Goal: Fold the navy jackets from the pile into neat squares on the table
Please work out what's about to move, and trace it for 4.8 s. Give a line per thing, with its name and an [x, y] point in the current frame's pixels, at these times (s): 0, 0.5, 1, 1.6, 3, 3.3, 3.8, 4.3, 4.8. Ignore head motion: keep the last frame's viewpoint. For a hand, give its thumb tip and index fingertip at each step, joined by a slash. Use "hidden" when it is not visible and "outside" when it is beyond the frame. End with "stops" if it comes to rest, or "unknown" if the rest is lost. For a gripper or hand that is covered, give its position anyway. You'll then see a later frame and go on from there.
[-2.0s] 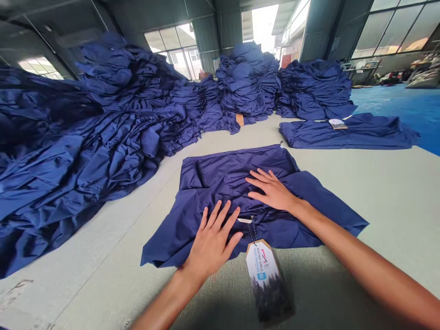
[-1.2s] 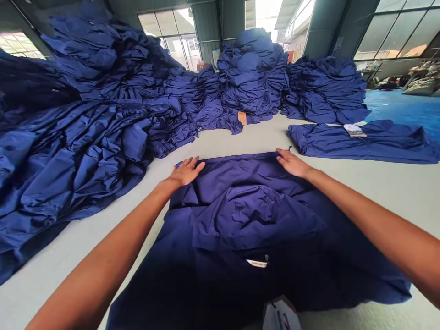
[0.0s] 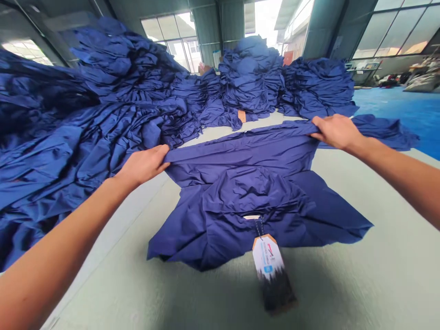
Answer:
navy jacket with hang tag: [247, 191] [259, 211] [258, 216] stops
left hand: [170, 164]/[168, 158] [156, 233]/[160, 226] [161, 271]/[173, 258] [166, 268]/[173, 257] [234, 197]/[233, 185] [209, 194]/[206, 182] [201, 201]/[201, 188] [229, 221]/[232, 201] [246, 261]/[253, 235]
right hand: [310, 137]/[317, 128] [359, 191]/[358, 186] [360, 221]/[361, 218] [360, 235]/[347, 225] unknown

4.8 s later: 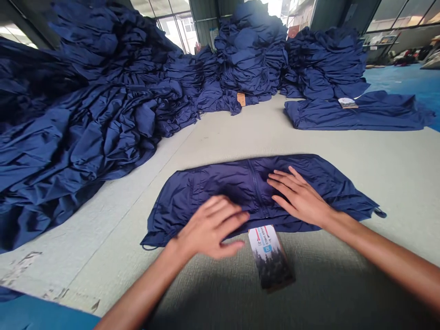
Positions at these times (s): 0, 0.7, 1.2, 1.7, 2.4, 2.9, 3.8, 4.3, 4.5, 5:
left hand: [240, 237]/[248, 214] [264, 254]/[274, 246] [267, 264]/[268, 234] [257, 230]/[266, 211] [257, 227]/[267, 212] [256, 235]/[267, 218] [241, 213]/[247, 200] [219, 194]/[211, 178] [225, 192]/[220, 171] [226, 185]/[223, 168]
right hand: [274, 200]/[264, 184] [289, 238]/[269, 230] [286, 250]/[271, 243] [300, 267]/[281, 263] [298, 267]/[283, 261] [282, 276]/[282, 274] [294, 208]/[288, 183] [301, 195]/[297, 175] [301, 176]/[305, 159] [295, 176]/[296, 160]

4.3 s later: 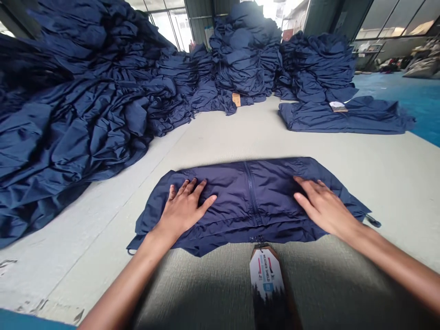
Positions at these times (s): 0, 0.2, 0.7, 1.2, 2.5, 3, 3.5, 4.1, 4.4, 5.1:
navy jacket with hang tag: [250, 202] [250, 203] [250, 202] [250, 203] [249, 202] [262, 285] [274, 235] [276, 239] [272, 238] [265, 229]
left hand: [214, 196]/[206, 180] [220, 194]/[215, 173] [221, 187]/[218, 169] [199, 194]/[200, 175] [178, 234]/[193, 222] [102, 245]/[143, 201] [206, 188]/[204, 188] [233, 180]/[233, 176] [261, 183]/[261, 186] [251, 179]/[253, 177]
right hand: [295, 197]/[292, 177] [296, 178]/[299, 161] [289, 178]/[290, 161] [296, 194]/[290, 173] [322, 206]/[305, 201] unknown

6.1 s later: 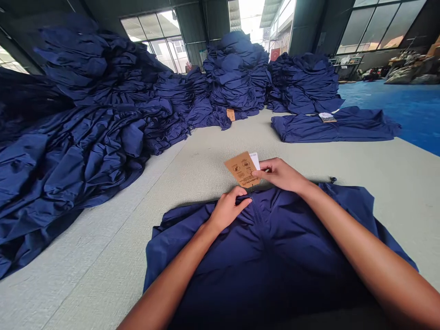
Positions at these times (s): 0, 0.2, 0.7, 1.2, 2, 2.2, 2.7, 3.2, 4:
left hand: [250, 200]/[248, 195] [250, 201]/[251, 198] [250, 206]/[254, 205] [256, 213]/[259, 214] [267, 225]/[270, 203] [268, 222]/[271, 201] [183, 210]/[177, 211] [187, 212]/[185, 215] [204, 230]/[211, 211]
right hand: [252, 175]/[250, 179] [266, 203]/[251, 204] [278, 201]/[263, 197] [273, 207]/[264, 207] [272, 211]/[263, 208] [273, 212]/[263, 207] [325, 193]/[341, 196] [336, 187]/[335, 198] [316, 205]/[310, 189]

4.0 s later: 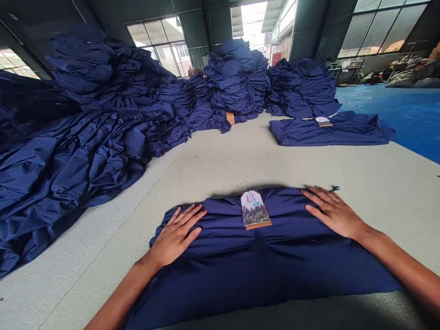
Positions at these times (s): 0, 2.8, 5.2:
navy jacket with hang tag: [263, 249] [309, 257] [332, 120]
left hand: [200, 229]/[207, 212] [211, 225]/[204, 213] [285, 135]/[291, 129]
right hand: [307, 207]/[303, 192] [421, 228]/[407, 217] [381, 131]/[385, 127]

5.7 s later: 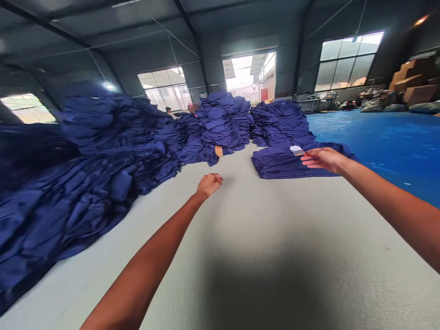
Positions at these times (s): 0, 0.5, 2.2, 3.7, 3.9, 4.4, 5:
navy jacket with hang tag: hidden outside outside [235, 296] [232, 283] [217, 271] [217, 244]
left hand: [220, 182]/[223, 183] [79, 226]/[86, 224] [1, 273]/[18, 257] [178, 237]/[176, 223] [177, 240]/[182, 230] [155, 222]/[167, 200] [177, 264]/[181, 244]
right hand: [308, 154]/[304, 156] [169, 189]/[171, 193] [15, 231]/[21, 235] [285, 227]/[299, 213] [267, 228]/[275, 217] [261, 195]/[258, 183] [256, 242]/[258, 223]

